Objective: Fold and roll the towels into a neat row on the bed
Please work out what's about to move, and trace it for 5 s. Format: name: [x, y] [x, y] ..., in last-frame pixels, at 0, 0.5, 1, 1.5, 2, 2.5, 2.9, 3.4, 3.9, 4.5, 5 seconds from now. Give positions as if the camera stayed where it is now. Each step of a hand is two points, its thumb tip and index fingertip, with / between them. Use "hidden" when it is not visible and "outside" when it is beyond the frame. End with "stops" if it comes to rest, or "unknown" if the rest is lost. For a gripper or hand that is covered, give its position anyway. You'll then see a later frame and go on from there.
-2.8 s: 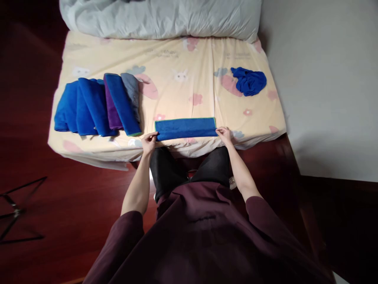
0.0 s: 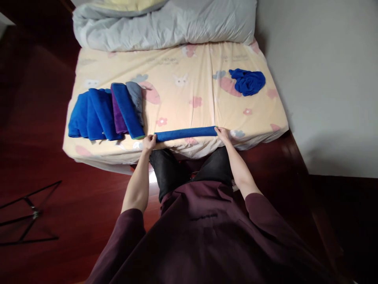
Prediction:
blue towel with green trim: [185, 133] [183, 133] [186, 131] [188, 114] [157, 106] [141, 100] [142, 102] [143, 101] [140, 101] [142, 104] [142, 104]
left hand: [156, 134]/[156, 138] [165, 143]/[164, 143] [160, 125]/[158, 130] [166, 102]/[161, 96] [166, 131]/[158, 122] [155, 130]/[149, 124] [156, 130]/[150, 124] [156, 130]/[151, 125] [154, 128]/[136, 120] [160, 133]/[161, 128] [185, 133]/[186, 131]
right hand: [213, 125]/[216, 133] [204, 133]/[202, 127] [199, 135]/[200, 125] [168, 110]/[170, 101] [120, 95]/[133, 89] [97, 84]/[112, 80] [104, 87]/[116, 83] [106, 86]/[117, 80] [108, 94]/[124, 67] [182, 165]/[181, 156] [225, 151]/[223, 148]

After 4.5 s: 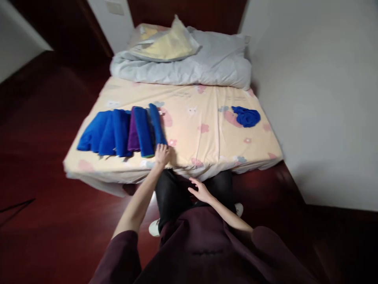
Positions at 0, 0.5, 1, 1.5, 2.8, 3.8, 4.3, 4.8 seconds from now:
bright blue towel: [246, 117] [246, 117] [246, 117] [247, 115] [224, 170] [218, 179] [221, 198] [212, 190]
left hand: [169, 153]/[171, 149] [193, 155]/[193, 154] [199, 153]/[199, 156] [199, 155]/[198, 158] [210, 163]/[219, 156] [209, 160]/[208, 159] [218, 175]/[230, 184] [205, 180]/[214, 185]
right hand: [189, 188]/[188, 178] [231, 176]/[229, 173] [240, 143]/[240, 139] [241, 124]/[241, 121] [230, 187]/[225, 186] [223, 195]/[220, 187] [205, 198]/[202, 181] [207, 190]/[213, 176]

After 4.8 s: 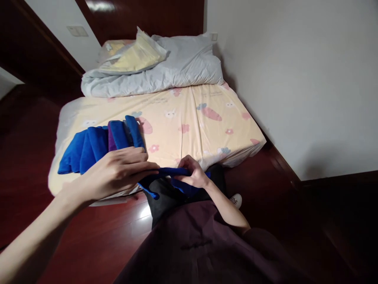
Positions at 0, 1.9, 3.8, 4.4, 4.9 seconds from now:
bright blue towel: [177, 180] [140, 168] [185, 118] [190, 137] [192, 143]
left hand: [152, 169]/[162, 171] [94, 141]/[93, 142] [124, 129]/[129, 126] [150, 163]/[153, 162] [153, 167]/[154, 166]
right hand: [173, 180]/[181, 168] [224, 182]/[225, 182] [255, 114]/[252, 110] [236, 144]/[235, 143] [238, 145]/[237, 146]

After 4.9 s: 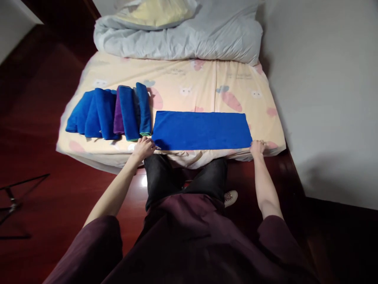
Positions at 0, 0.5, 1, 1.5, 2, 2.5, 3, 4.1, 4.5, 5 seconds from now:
left hand: [156, 147]/[157, 147] [179, 138]/[177, 129] [178, 141]/[176, 130] [198, 137]/[198, 128] [166, 118]/[162, 112] [166, 118]/[161, 111] [166, 119]/[161, 110] [161, 155]/[155, 146] [163, 168]/[165, 164] [165, 168]/[167, 166]
right hand: [253, 146]/[251, 146] [185, 136]/[184, 127] [235, 135]/[239, 131] [238, 136]/[243, 131] [237, 136]/[242, 131] [209, 126]/[210, 118] [240, 119]/[243, 114] [240, 141]/[244, 135] [218, 185]/[218, 178] [210, 187]/[210, 180]

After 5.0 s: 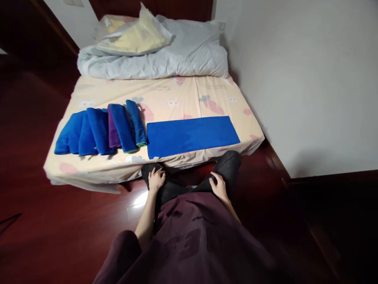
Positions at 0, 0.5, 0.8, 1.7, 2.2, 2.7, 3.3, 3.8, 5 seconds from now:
bright blue towel: [193, 136] [193, 136] [193, 136] [198, 132] [198, 132] [205, 130] [211, 106] [199, 123] [180, 129]
left hand: [164, 173]/[166, 172] [165, 174]/[167, 173] [179, 156]/[182, 155] [194, 121]/[194, 120] [196, 114]/[195, 113] [198, 103]/[195, 103] [180, 71]/[173, 71] [154, 111]/[150, 105] [162, 145]/[159, 145]
right hand: [210, 179]/[209, 174] [202, 154]/[202, 153] [198, 150]/[198, 151] [200, 146]/[200, 149] [202, 150]/[201, 151] [220, 143]/[219, 149] [251, 94]/[253, 93] [240, 118]/[241, 115] [201, 141]/[203, 140]

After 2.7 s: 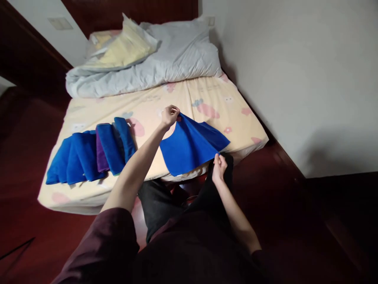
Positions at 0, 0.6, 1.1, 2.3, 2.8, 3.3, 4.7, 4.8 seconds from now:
bright blue towel: [195, 142] [190, 121] [176, 147] [171, 141] [173, 143] [173, 149] [177, 150] [177, 150]
left hand: [184, 112]/[181, 112] [142, 85]/[137, 85] [110, 144]/[104, 136] [151, 162]/[149, 162] [157, 166]/[153, 165] unknown
right hand: [214, 156]/[213, 162] [238, 101]/[242, 97] [224, 136]/[228, 129] [194, 153]/[197, 150] [195, 156]/[201, 156] [195, 160]/[199, 158] [190, 123]/[190, 123] [190, 123]/[190, 124]

